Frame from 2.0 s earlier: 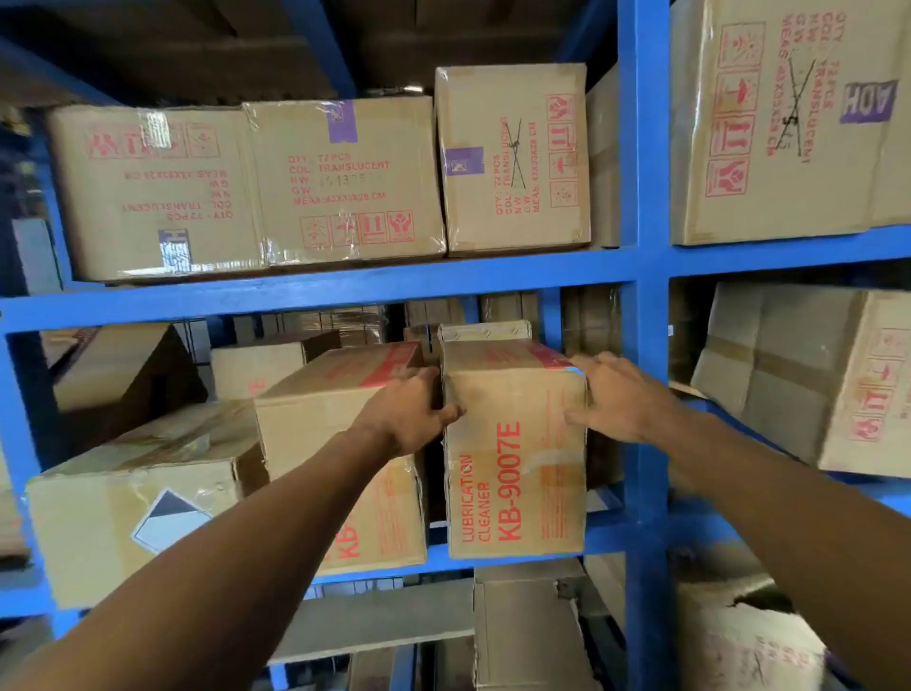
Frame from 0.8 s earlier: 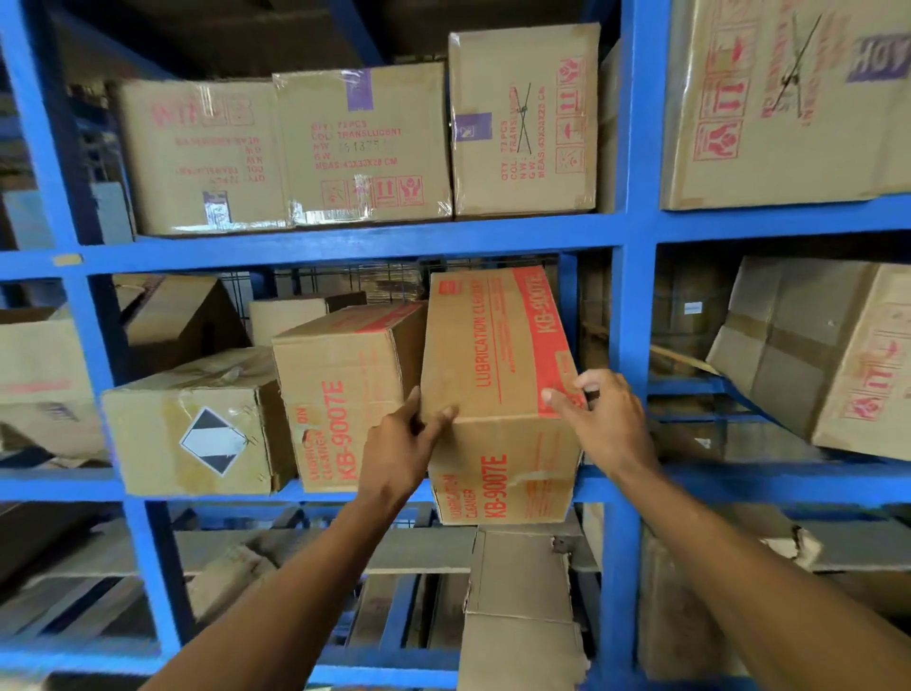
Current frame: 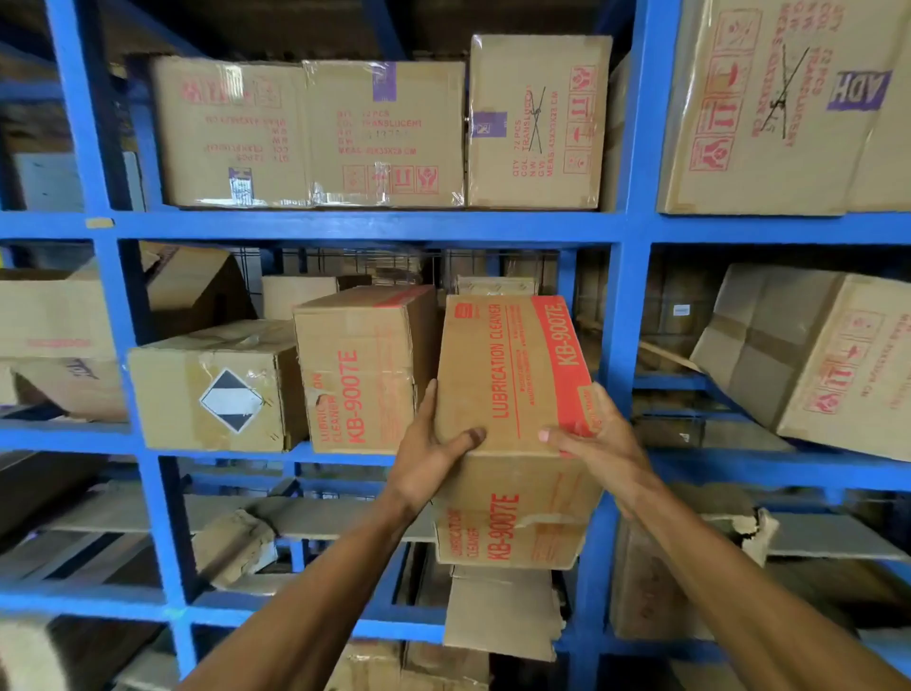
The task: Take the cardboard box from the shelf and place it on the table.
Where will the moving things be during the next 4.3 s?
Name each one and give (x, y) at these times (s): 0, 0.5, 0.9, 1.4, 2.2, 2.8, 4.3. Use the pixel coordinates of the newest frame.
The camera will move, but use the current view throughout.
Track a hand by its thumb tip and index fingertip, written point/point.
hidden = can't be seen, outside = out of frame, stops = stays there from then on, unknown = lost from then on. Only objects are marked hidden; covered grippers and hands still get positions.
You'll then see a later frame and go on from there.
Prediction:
KB-9007E cardboard box with red stripe: (515, 432) (402, 631) (155, 634) outside hidden hidden hidden
left hand: (490, 431)/(441, 379) (340, 553)/(297, 474) (74, 596)/(19, 520) outside unknown
right hand: (537, 442)/(555, 390) (443, 576)/(468, 511) (205, 576)/(238, 514) outside unknown

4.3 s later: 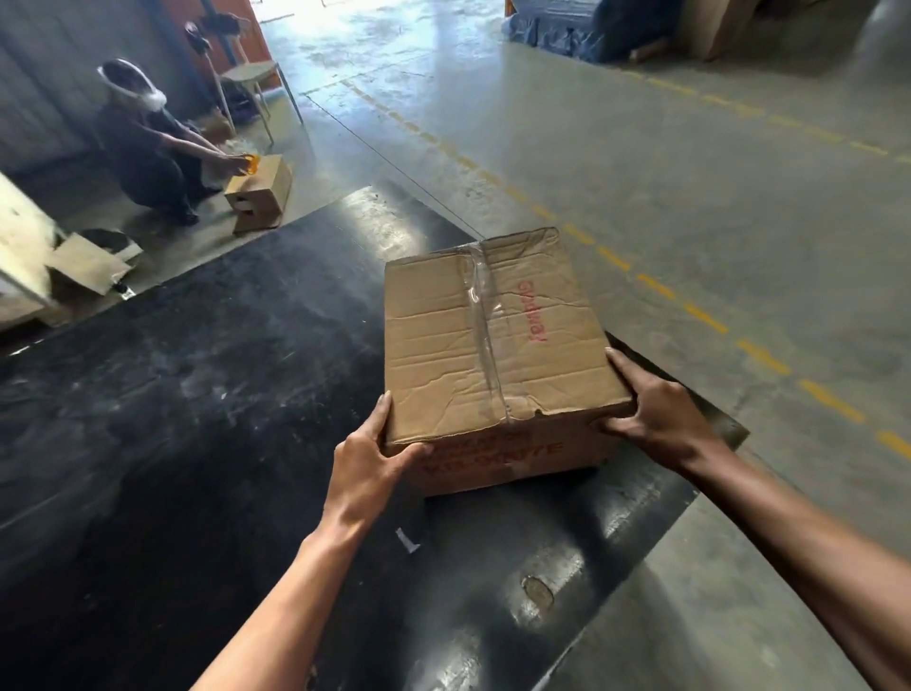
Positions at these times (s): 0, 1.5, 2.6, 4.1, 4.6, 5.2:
KB-9007E cardboard box with red stripe: (501, 363) (420, 352) (431, 360) (393, 367) (391, 412) (400, 517)
left hand: (432, 451)/(386, 391) (401, 438)/(372, 383) (347, 456)/(344, 394) (346, 454)/(302, 387) (377, 505)/(279, 456) (514, 555)/(438, 470)
right hand: (597, 426)/(608, 343) (428, 461)/(465, 387) (482, 403)/(481, 348) (472, 422)/(491, 347) (494, 444)/(509, 362) (666, 529)/(706, 445)

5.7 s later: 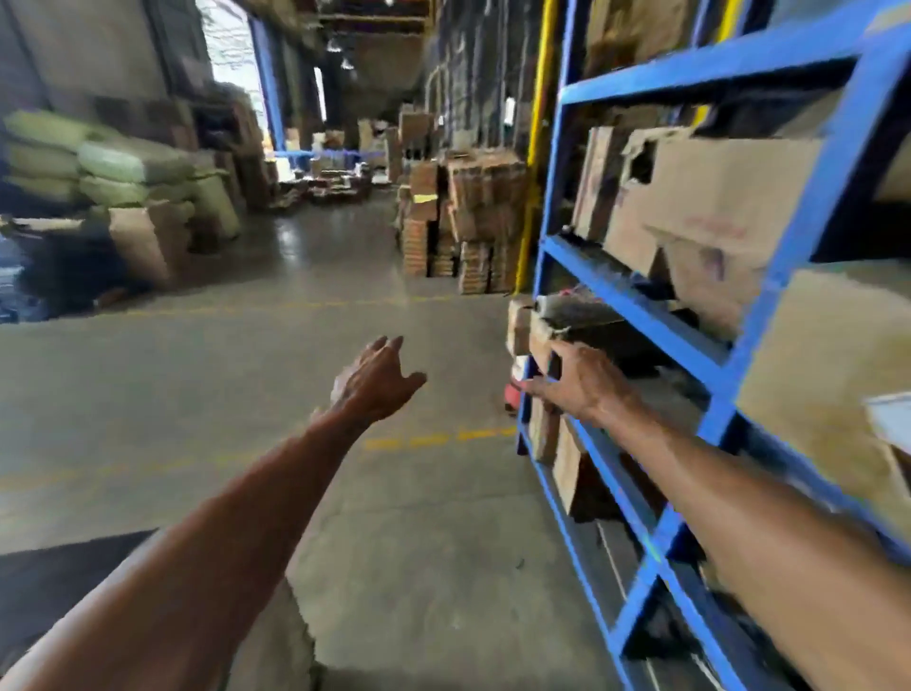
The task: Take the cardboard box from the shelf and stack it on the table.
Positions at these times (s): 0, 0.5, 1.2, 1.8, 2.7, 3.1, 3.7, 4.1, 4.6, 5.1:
KB-9007E cardboard box with red stripe and torn print: hidden hidden outside hidden hidden hidden hidden outside (232, 568) outside
left hand: (427, 373)/(397, 333) (720, 337)/(703, 292) outside unknown
right hand: (517, 387)/(548, 357) outside unknown

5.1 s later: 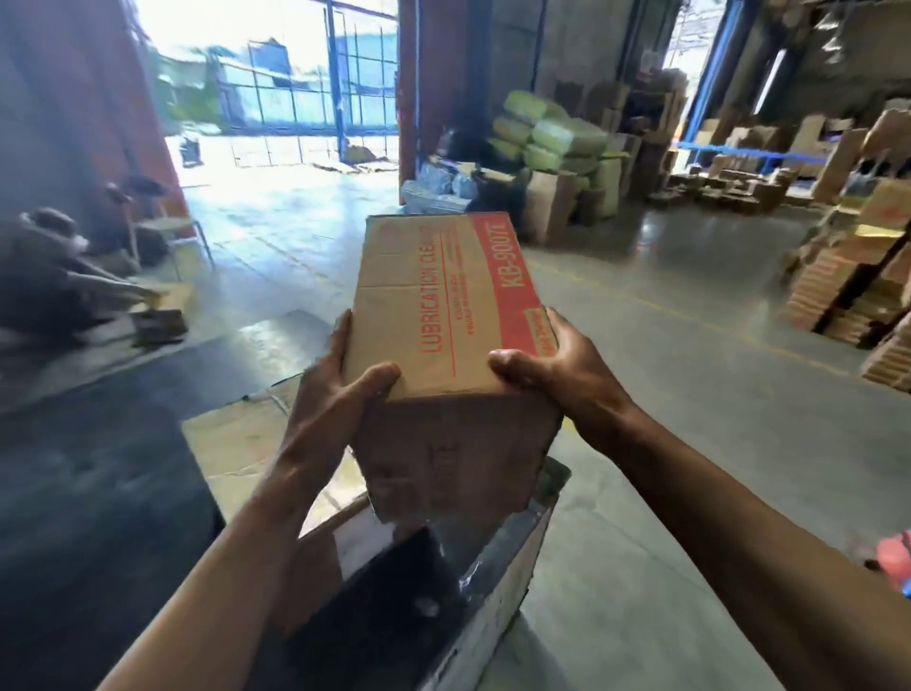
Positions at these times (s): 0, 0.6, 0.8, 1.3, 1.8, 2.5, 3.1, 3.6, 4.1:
KB-9007E cardboard box with red stripe and torn print: (448, 370) (266, 419) (255, 421) (297, 387) (370, 372) (267, 425) (265, 393) (257, 392) (257, 387)
left hand: (400, 363)/(357, 306) (184, 414)/(99, 359) (201, 444)/(95, 378) (314, 363)/(239, 278) (295, 487)/(242, 409) (211, 534)/(148, 458) (291, 447)/(245, 379) (142, 406)/(95, 341) (152, 426)/(103, 394)
right hand: (486, 351)/(507, 313) (308, 359)/(313, 323) (304, 400)/(311, 307) (385, 377)/(389, 305) (454, 366)/(453, 275) (401, 414)/(391, 348) (354, 416)/(361, 360) (272, 459)/(317, 375) (360, 411)/(373, 347)

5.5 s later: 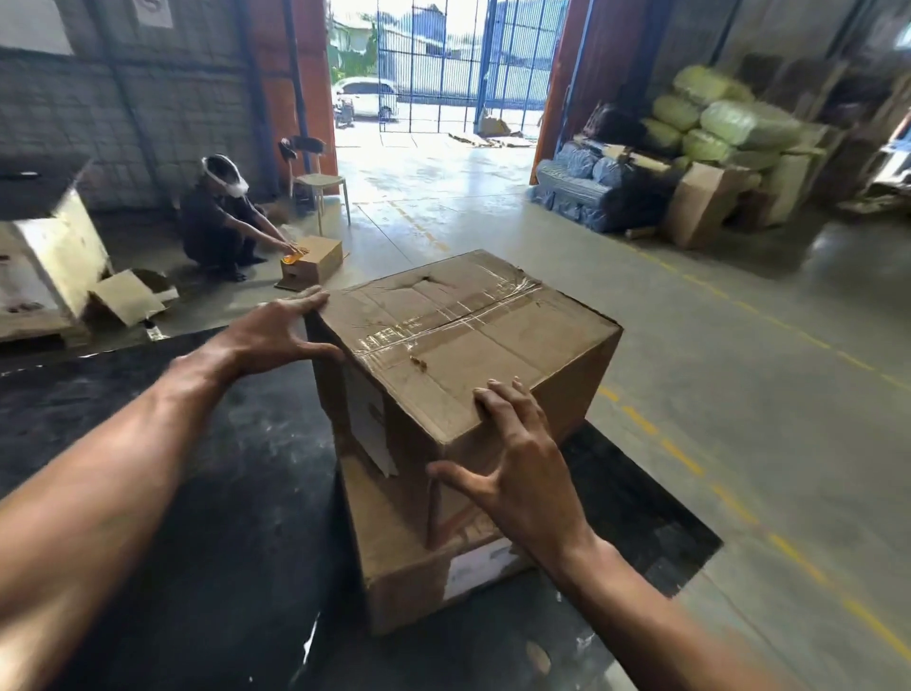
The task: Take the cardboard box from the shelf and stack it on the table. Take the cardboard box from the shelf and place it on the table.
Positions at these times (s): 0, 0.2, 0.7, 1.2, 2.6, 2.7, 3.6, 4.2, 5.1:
KB-9007E cardboard box with red stripe and torn print: (463, 378) (460, 378) (461, 394) (434, 413) (566, 524) stops
left hand: (342, 357)/(326, 291) (343, 356)/(323, 293) (362, 361)/(335, 311) (353, 437)/(307, 366) (564, 451)/(529, 389) (668, 477)/(629, 419) unknown
right hand: (427, 464)/(479, 381) (436, 459)/(495, 377) (493, 432)/(581, 363) (520, 445)/(557, 348) (685, 491)/(716, 412) (778, 528)/(810, 448) unknown

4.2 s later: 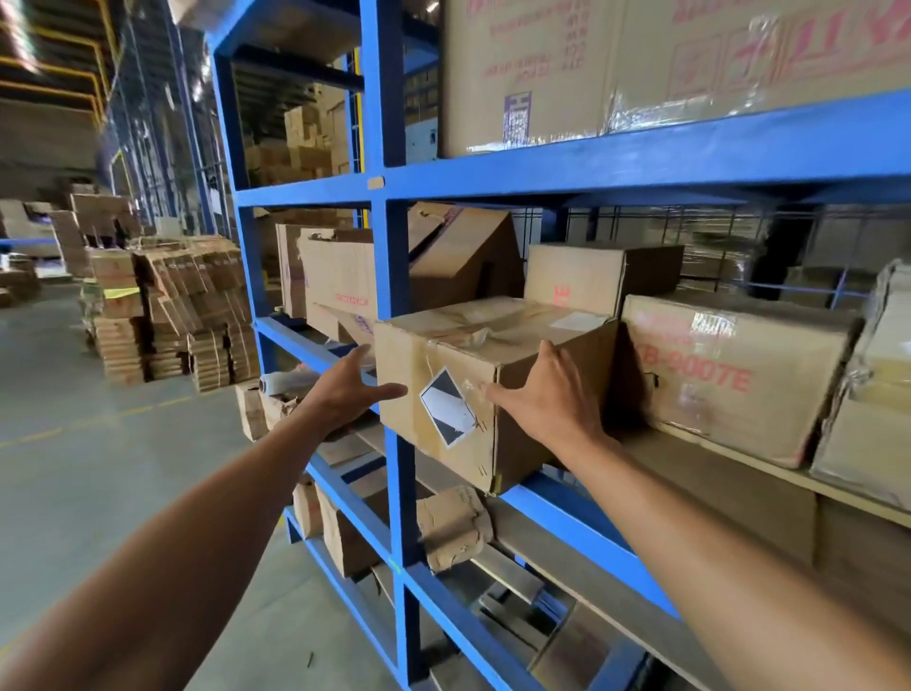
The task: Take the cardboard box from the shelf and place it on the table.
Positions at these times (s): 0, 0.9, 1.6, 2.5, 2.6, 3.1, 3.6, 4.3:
taped cardboard box with black-and-white diamond label: (487, 385) (468, 392) (496, 417) (485, 414) (484, 418) (478, 496) (166, 556) outside
left hand: (408, 388)/(373, 344) (403, 359)/(386, 329) (407, 344)/(414, 354) (397, 391)/(384, 358) (387, 408)/(373, 367) (372, 534)/(315, 439) outside unknown
right hand: (482, 380)/(548, 334) (485, 381)/(531, 359) (556, 361)/(580, 377) (539, 407)/(554, 378) (541, 415)/(557, 378) (579, 505)/(592, 417) (282, 500)/(292, 452) outside

